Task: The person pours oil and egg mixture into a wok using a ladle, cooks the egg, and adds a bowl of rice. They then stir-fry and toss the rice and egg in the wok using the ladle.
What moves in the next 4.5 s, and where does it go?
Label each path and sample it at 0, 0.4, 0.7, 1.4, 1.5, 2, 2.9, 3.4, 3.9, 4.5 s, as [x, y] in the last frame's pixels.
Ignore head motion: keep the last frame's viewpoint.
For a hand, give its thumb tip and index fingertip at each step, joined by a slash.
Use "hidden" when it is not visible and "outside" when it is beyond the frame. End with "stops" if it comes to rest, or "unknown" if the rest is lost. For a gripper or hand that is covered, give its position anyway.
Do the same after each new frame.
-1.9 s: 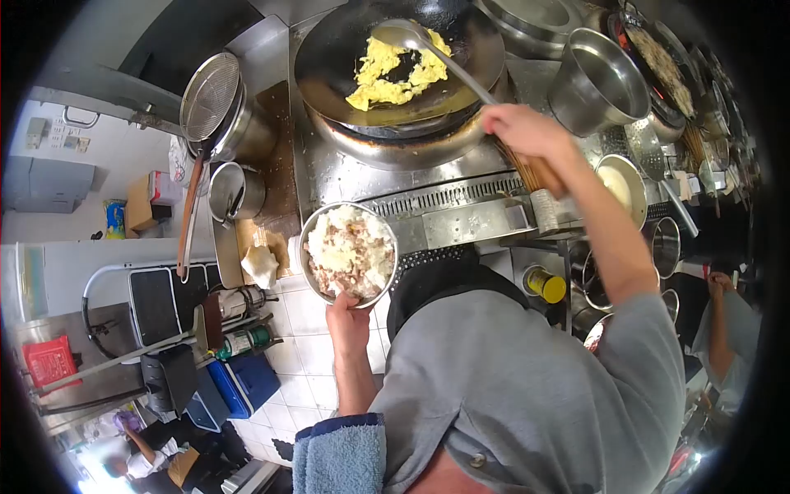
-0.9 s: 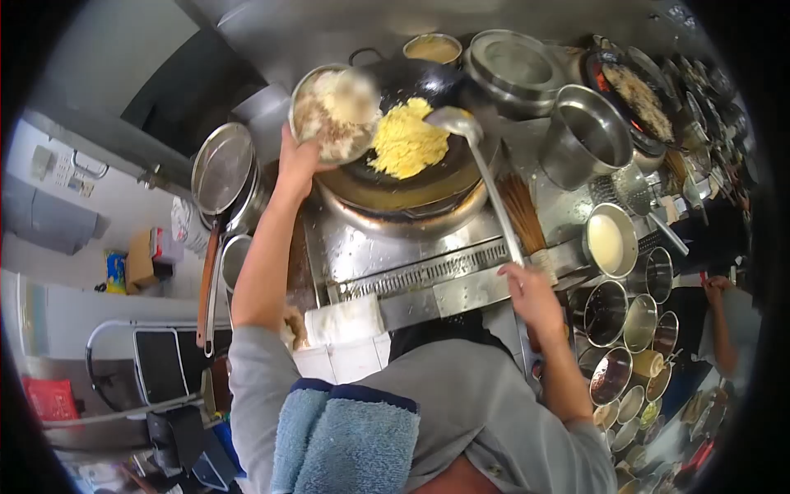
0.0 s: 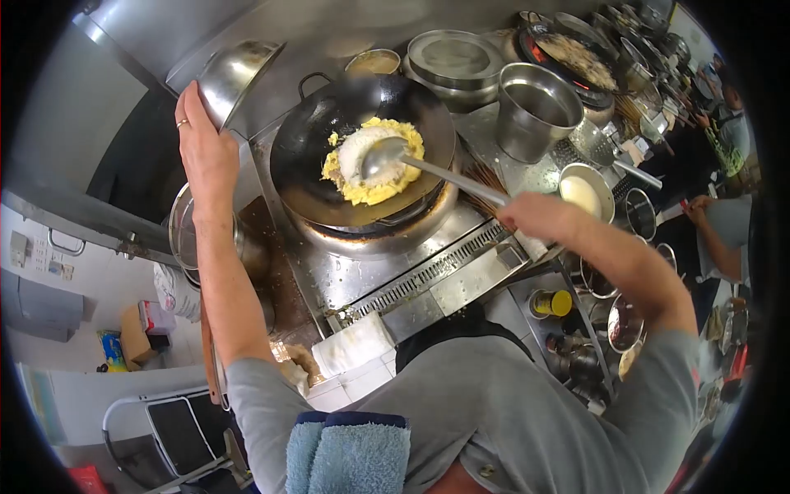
long steel ladle with wooden handle: [459, 182] [439, 179] [527, 276] [527, 276] [527, 276] [527, 276] [450, 216] [432, 181] [488, 241] hidden
steel rice bowl: [237, 82] [318, 99] [500, 255] outside stops
steel rice bowl: hidden hidden outside hidden hidden outside [351, 137] [290, 87] [461, 150] outside
left hand: [211, 127]/[196, 81] [283, 137]/[272, 94] [441, 235]/[440, 213] outside outside [561, 490]/[575, 473] [324, 141]/[330, 109] [273, 121]/[259, 84] [443, 181]/[431, 150] outside
right hand: [518, 215]/[514, 219] [464, 221]/[461, 219] [548, 375]/[549, 363] outside outside outside [474, 285]/[482, 258] [481, 225]/[465, 195] [531, 393]/[543, 381] outside

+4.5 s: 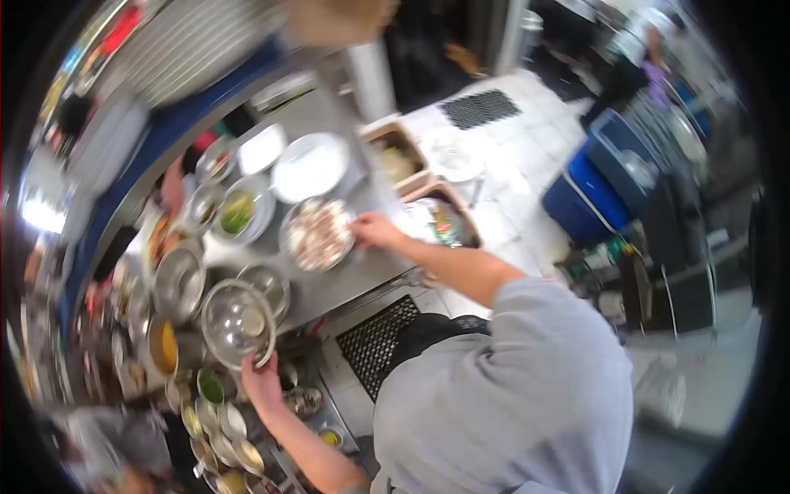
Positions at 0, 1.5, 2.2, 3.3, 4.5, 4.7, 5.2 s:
steel rice bowl: [238, 324] hidden hidden [254, 309] stops
steel rice bowl: [318, 233] outside outside stops
left hand: [253, 354]/[255, 348] outside unknown
right hand: [351, 221]/[351, 227] outside outside outside outside outside outside

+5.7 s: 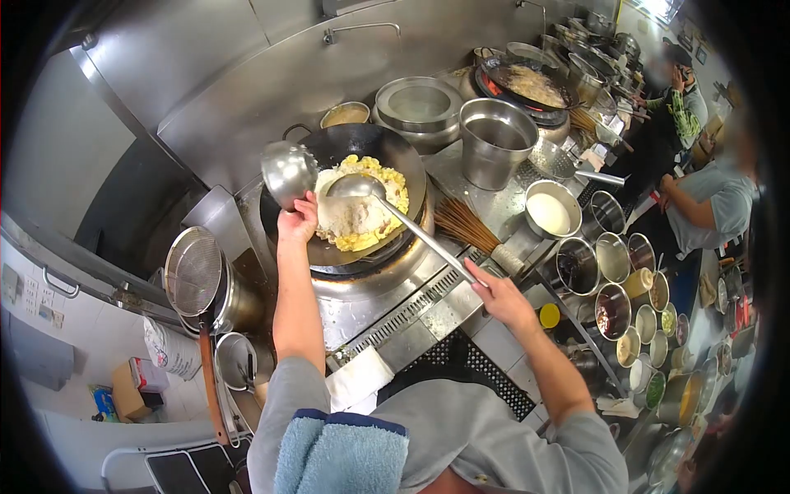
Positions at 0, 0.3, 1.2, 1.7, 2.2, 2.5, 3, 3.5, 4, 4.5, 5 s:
long steel ladle with wooden handle: [420, 232] [419, 199] [426, 232] stops
steel rice bowl: [290, 174] [240, 175] [342, 204] [617, 437] outside outside outside outside hidden hidden hidden
stained white rag: hidden hidden hidden hidden hidden hidden hidden hidden hidden [295, 429] [287, 411]
left hand: [292, 195]/[305, 191] [259, 198]/[273, 191] [414, 259]/[430, 267] [605, 493]/outside outside outside outside [487, 458]/[488, 455] [461, 420]/[472, 420] [366, 380]/[357, 370] [296, 413]/[272, 420]
right hand: [476, 284]/[470, 257] [469, 246]/[456, 216] [516, 396]/[526, 377] outside outside outside outside outside outside [523, 331]/[522, 327] [493, 281]/[491, 282]

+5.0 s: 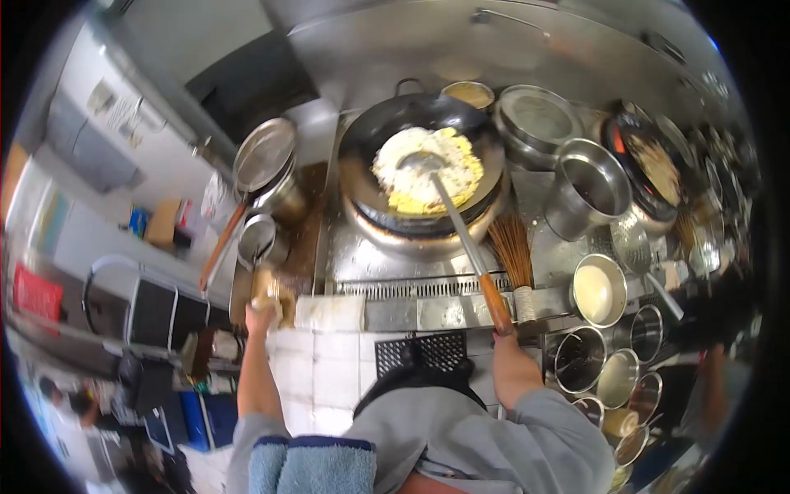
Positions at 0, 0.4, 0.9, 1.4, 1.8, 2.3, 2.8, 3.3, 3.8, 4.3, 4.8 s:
long steel ladle with wooden handle: [460, 228] [460, 228] [460, 228] [460, 228] [460, 228] [460, 228] [460, 228] [460, 228] [460, 228] [451, 209] [461, 185]
stained white rag: [268, 303] [268, 309] [254, 308] [302, 321] [346, 325] [366, 318] [423, 319] [377, 320] [360, 278] [399, 224] [400, 223]
left hand: [274, 309]/[253, 302] [276, 312]/[270, 304] [254, 306]/[259, 297] [278, 311]/[310, 298] [314, 310]/[362, 297] [337, 306]/[383, 291] [410, 315]/[406, 296] [348, 317]/[346, 295] [374, 279]/[390, 273] [408, 205]/[416, 215] [409, 210]/[413, 214]
right hand: [511, 319]/[509, 319] [502, 326]/[506, 326] [499, 316]/[507, 317] [495, 321]/[503, 325] [498, 320]/[499, 327] [489, 333]/[489, 339] [428, 331]/[430, 310] [406, 302]/[409, 301] [380, 280]/[377, 273] [466, 270]/[475, 242] [488, 232]/[485, 200]

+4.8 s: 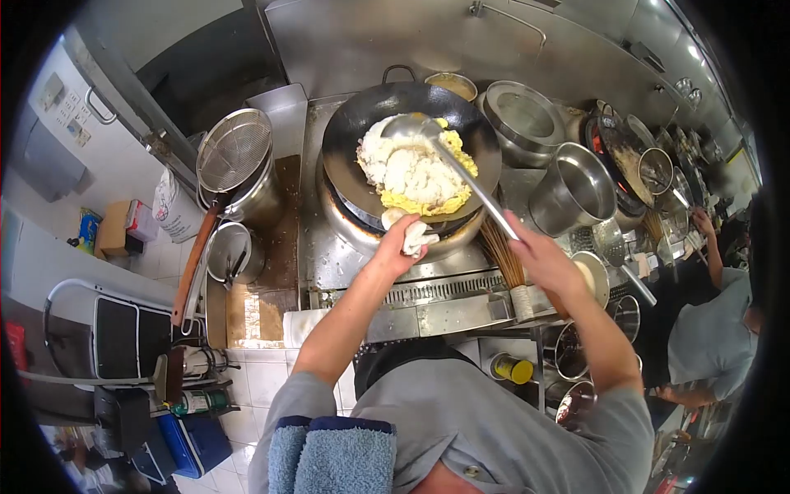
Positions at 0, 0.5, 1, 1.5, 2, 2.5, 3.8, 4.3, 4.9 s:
long steel ladle with wooden handle: [481, 194] [490, 241] [510, 269] [496, 233] [493, 184] [450, 103] [456, 108] [489, 95] [485, 42]
large black wok: [412, 153] [412, 175] [410, 176] [413, 174] [412, 159] [411, 159] [404, 173] [404, 202] [411, 161]
stained white rag: [411, 232] [410, 248] [408, 252] [405, 248] [401, 231] [402, 232] [421, 248] [426, 317] [408, 232]
left hand: [414, 215]/[418, 220] [412, 230]/[417, 229] [408, 234]/[413, 236] [403, 237]/[409, 237] [401, 218]/[407, 218] [403, 219]/[408, 220] [423, 249]/[422, 241] [427, 287]/[427, 277] [409, 221]/[413, 222]
right hand: [518, 247]/[513, 214] [530, 287]/[511, 268] [547, 328]/[533, 327] [523, 316]/[506, 311] [563, 194]/[551, 165] [467, 12]/[483, 30] [473, 33]/[481, 46] [507, 28]/[520, 43] outside

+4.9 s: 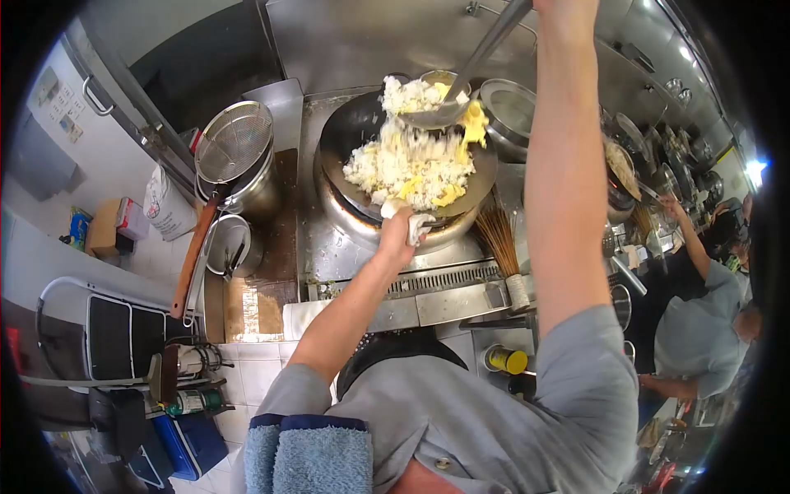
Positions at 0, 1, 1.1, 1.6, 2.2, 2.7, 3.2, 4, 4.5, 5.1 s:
long steel ladle with wooden handle: [491, 42] [460, 104] [452, 94] [503, 103] [485, 47] [448, 71] [474, 94] [524, 109] [467, 74] [431, 75]
large black wok: [409, 154] [406, 149] [410, 162] [412, 181] [406, 148] [409, 154] [432, 154] [419, 144] [412, 146] [404, 144]
stained white rag: [410, 221] [412, 222] [414, 238] [412, 283] [400, 219] [398, 221] [407, 221] [403, 221] stops
left hand: [411, 210]/[414, 211] [415, 215]/[416, 215] [419, 234]/[420, 234] [415, 258]/[418, 253] [403, 205]/[405, 207] [397, 208]/[403, 212] [411, 204]/[417, 209] [402, 206]/[410, 210] [405, 212]/[410, 214] [405, 212]/[412, 217]
right hand: outside [463, 28]/[461, 41] [476, 25]/[474, 38] [520, 29]/[532, 48] outside [441, 42]/[440, 48] [466, 63]/[469, 73] [507, 73]/[505, 86] [468, 23]/[475, 34] [426, 32]/[434, 41]

